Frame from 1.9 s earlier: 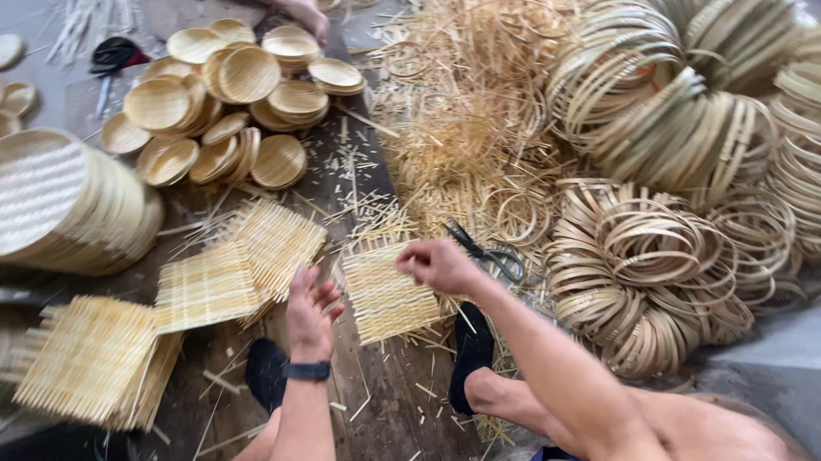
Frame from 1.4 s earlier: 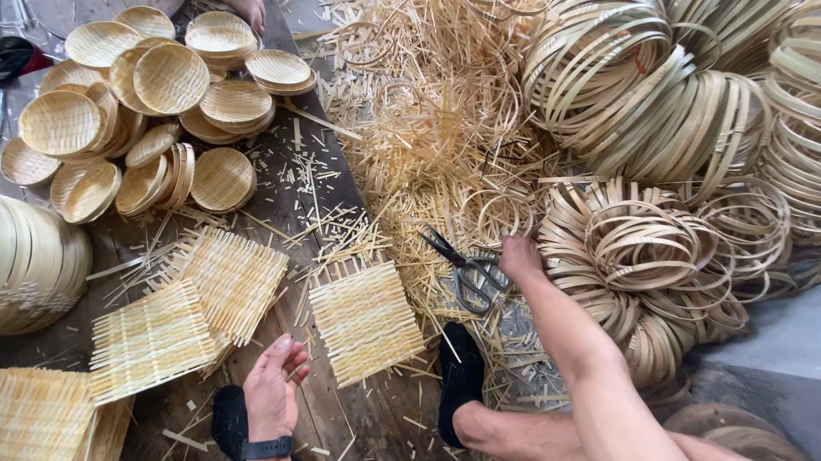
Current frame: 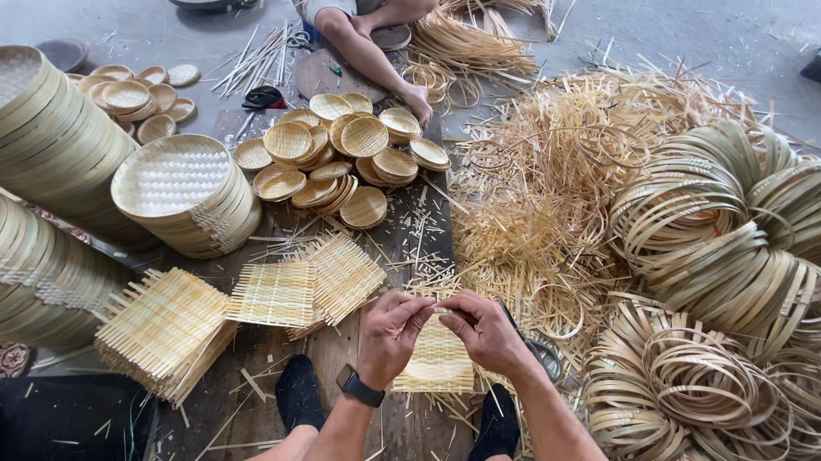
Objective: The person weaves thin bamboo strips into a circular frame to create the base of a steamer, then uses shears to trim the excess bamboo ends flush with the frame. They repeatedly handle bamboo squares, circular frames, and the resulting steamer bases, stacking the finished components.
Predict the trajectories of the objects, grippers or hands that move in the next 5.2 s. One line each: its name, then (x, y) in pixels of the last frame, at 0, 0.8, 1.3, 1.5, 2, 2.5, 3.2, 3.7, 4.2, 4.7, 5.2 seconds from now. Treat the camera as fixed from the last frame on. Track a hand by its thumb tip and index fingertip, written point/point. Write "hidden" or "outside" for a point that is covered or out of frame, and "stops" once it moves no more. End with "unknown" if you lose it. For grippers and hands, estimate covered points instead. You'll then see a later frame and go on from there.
thin bamboo ring: (439, 311) (440, 398) (425, 341) (426, 346) (428, 345) (424, 357) (424, 365) stops
round wooden mold with block handle: hidden hidden hidden hidden hidden hidden hidden hidden (499, 420) (499, 420) (466, 398)
left hand: (427, 310)/(427, 299) (405, 300)/(411, 340) (397, 304)/(397, 320) (399, 308)/(390, 325) (398, 334)/(396, 335) (395, 356)/(391, 353) (396, 363)/(390, 357) (394, 360)/(392, 356) (433, 337)/(434, 332) (431, 333)/(428, 331) (428, 336)/(424, 340)
right hand: (444, 320)/(443, 313) (421, 340)/(424, 336) (454, 305)/(447, 324) (447, 307)/(461, 333) (457, 337)/(462, 337) (450, 352)/(454, 347) (450, 359)/(454, 354) (449, 360)/(453, 357) (423, 393)/(421, 404) (422, 393)/(419, 412) (445, 341)/(450, 354)

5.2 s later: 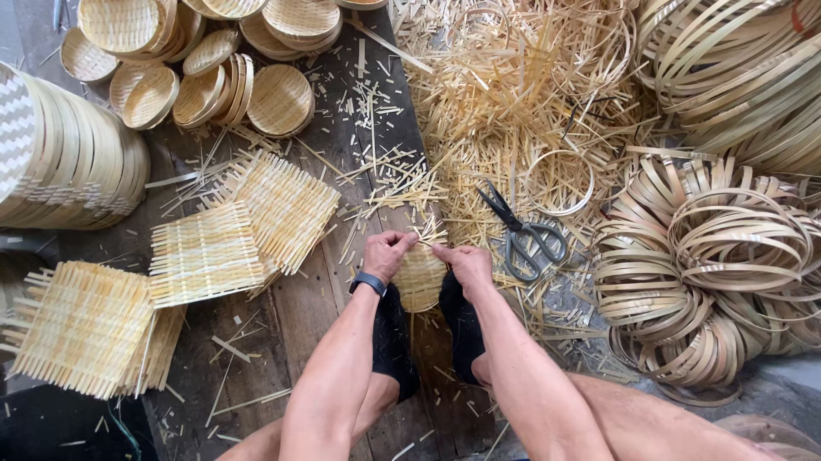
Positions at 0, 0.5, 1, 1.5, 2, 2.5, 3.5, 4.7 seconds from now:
woven bamboo mat (steamer base): (418, 273) (422, 263) (396, 242) (403, 233) (405, 236) (402, 245) (406, 241) (412, 240)
thin bamboo ring: (418, 275) (416, 262) (400, 262) (408, 257) (411, 264) (413, 267) stops
large metal shears: (520, 233) (520, 233) (507, 230) (487, 256) (476, 251) stops
round wooden mold with block handle: (468, 298) (432, 282) (399, 267) (412, 261) (415, 269) (420, 270) stops
left hand: (414, 239)/(411, 243) (419, 286)/(417, 286) (420, 278)/(390, 249) (428, 279)/(394, 240) (419, 291)/(407, 247) (427, 283)/(414, 245) (441, 276)/(407, 250) (427, 289)/(413, 249)
right hand: (433, 247)/(441, 259) (567, 232)/(579, 229) (517, 263)/(529, 243) (485, 276)/(509, 248) (486, 263)/(504, 248) (490, 270)/(509, 248) (493, 270)/(502, 252) (498, 263)/(503, 253)

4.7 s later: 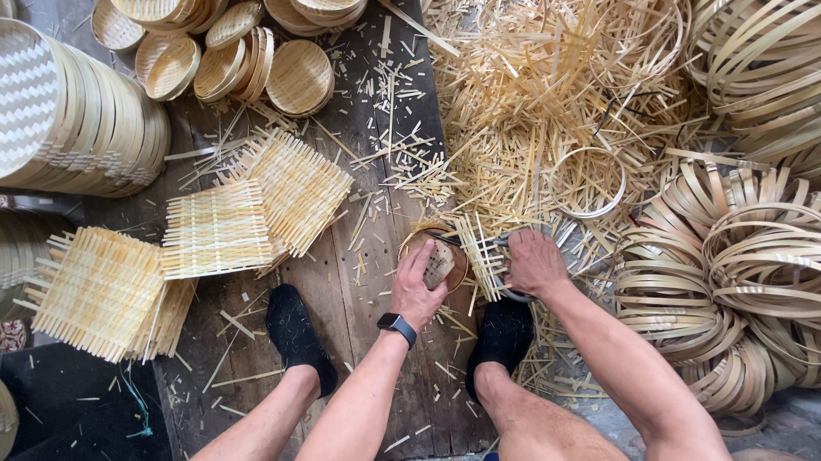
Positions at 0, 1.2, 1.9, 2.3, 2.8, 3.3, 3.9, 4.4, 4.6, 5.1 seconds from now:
woven bamboo mat (steamer base): (430, 232) (428, 240) (448, 251) (445, 247) (437, 245) (446, 257) outside outside stops
thin bamboo ring: (434, 260) (433, 267) (445, 268) (441, 278) (436, 275) (446, 256) outside outside stops
large metal shears: (498, 251) (492, 253) (544, 224) stops
round wooden mold with block handle: (436, 262) (437, 269) (445, 284) (441, 279) (435, 275) (457, 279) (457, 277) (425, 259) (424, 260) (419, 257)
woven bamboo mat (steamer base): (216, 229) (216, 229) (216, 229) (216, 229) (216, 229) (216, 229) (216, 229) (216, 229) (200, 231) (318, 202)
left hand: (440, 282)/(430, 240) (438, 297)/(454, 278) (432, 251)/(429, 246) (423, 247)/(425, 249) (418, 293)/(423, 288) (432, 264)/(433, 250) (329, 184)/(356, 181) (367, 230)/(353, 212) (250, 216)/(221, 226) (322, 254)/(320, 249)
right hand: (518, 262)/(524, 252) (516, 268)/(526, 251) (476, 269)/(480, 258) (472, 266)/(471, 267) (463, 279)/(467, 281) (445, 282)/(457, 275) (472, 275)/(463, 266) (450, 257)/(444, 263) (455, 265)/(448, 274) (462, 251)/(455, 248)

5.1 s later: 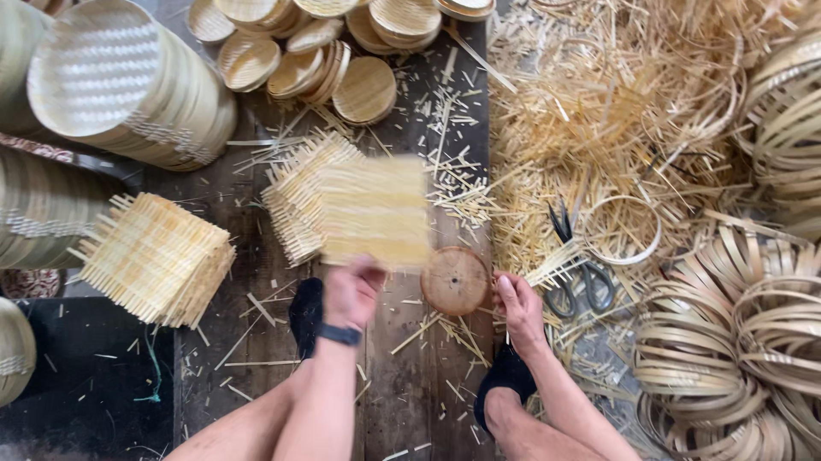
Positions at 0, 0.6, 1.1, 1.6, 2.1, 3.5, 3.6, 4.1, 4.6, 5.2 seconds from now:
woven bamboo mat (steamer base): (375, 211) (459, 287) (474, 286) stops
thin bamboo ring: (623, 229) (623, 229) (623, 229) (656, 246) (621, 325) (486, 320) (482, 307) (474, 280) stops
left hand: (365, 260)/(364, 255) (426, 288)/(421, 279) (421, 277)/(403, 267) (394, 267)/(387, 261) (558, 327)/(565, 301) (461, 261)/(455, 276) (455, 252)/(458, 269) (439, 267)/(436, 259) (437, 271)/(433, 265) (438, 272)/(435, 267)
right hand: (500, 282)/(492, 278) (483, 290)/(493, 282) (617, 262)/(624, 257) (624, 272)/(629, 267) (661, 323)/(659, 315) (531, 278)/(543, 315) (527, 286)/(520, 302) (507, 279)/(513, 274) (506, 284)/(513, 280) (505, 287)/(514, 281)

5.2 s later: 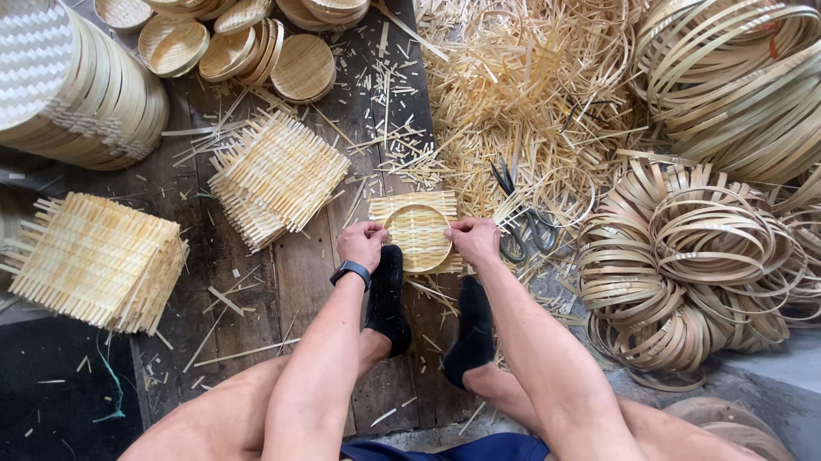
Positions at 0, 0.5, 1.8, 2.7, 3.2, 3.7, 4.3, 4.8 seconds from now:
large metal shears: (518, 215) (518, 215) (518, 215) (518, 215) (518, 215) (522, 206) (531, 262) (488, 238)
round wooden mold with block handle: hidden hidden (500, 294) (500, 294) (500, 294) (417, 221) (412, 231) (415, 240)
woven bamboo mat (steamer base): (416, 232) (416, 232) (433, 235) (421, 240) (415, 240) (433, 182) (416, 196) (413, 208)
thin bamboo ring: (417, 238) (417, 240) (431, 240) (421, 241) (415, 240) (426, 216) (415, 224) (419, 233)
left hand: (383, 233)/(380, 230) (388, 233)/(383, 232) (419, 204)/(418, 205) (398, 206)/(395, 207) (395, 222)/(393, 218) (431, 253)/(434, 246) (424, 231)/(403, 195) (437, 240)/(400, 211)
right hand: (447, 234)/(454, 228) (446, 225)/(457, 224) (419, 267)/(416, 281) (463, 203)/(464, 219) (627, 194)/(639, 195) (520, 238)/(537, 222) (516, 271)/(538, 273) (496, 248)/(509, 239)

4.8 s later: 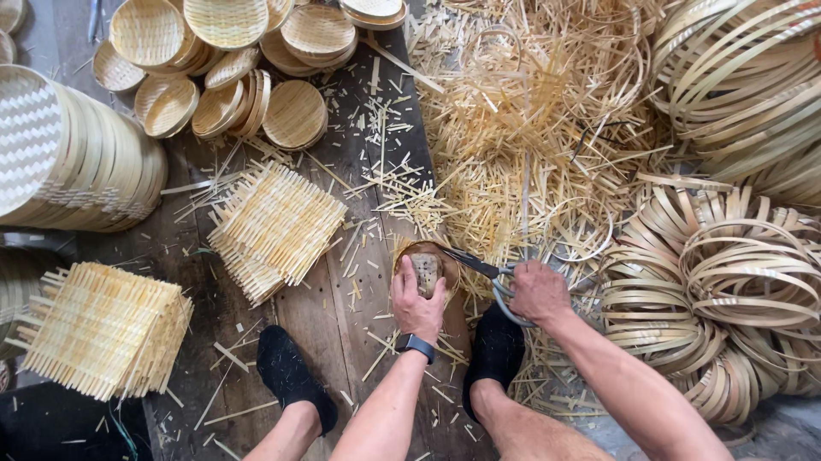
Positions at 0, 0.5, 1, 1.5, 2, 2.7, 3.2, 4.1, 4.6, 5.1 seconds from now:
large metal shears: (498, 275) (499, 269) (498, 263) (488, 268) (492, 268) (485, 266) (479, 269) (482, 272) (525, 237) (525, 237)
round wooden mold with block handle: (423, 271) (426, 275) (431, 275) (437, 282) (434, 285) (430, 287) (429, 287) (425, 289) (424, 288) (425, 281)
woven bamboo mat (steamer base): (417, 245) (419, 244) (412, 252) (415, 253) (428, 249) (422, 256) (420, 260) (422, 262) (426, 254) (428, 252)
thin bamboo ring: (423, 271) (425, 275) (425, 275) (433, 280) (431, 284) stops
left hand: (442, 280)/(402, 251) (436, 291)/(414, 249) (423, 292)/(432, 252) (424, 301)/(436, 264) (443, 305)/(429, 260) (441, 307)/(424, 264) (426, 312)/(437, 269) (435, 319)/(444, 299) (409, 256)/(408, 252) (406, 253)/(410, 255)
right hand: (507, 284)/(521, 273) (509, 276)/(524, 265) (505, 282)/(528, 260) (503, 284)/(524, 270) (512, 275)/(519, 268) (497, 280)/(515, 258) (501, 279)/(512, 267) (503, 278)/(512, 276) (466, 264)/(471, 253) (452, 269)/(450, 274)

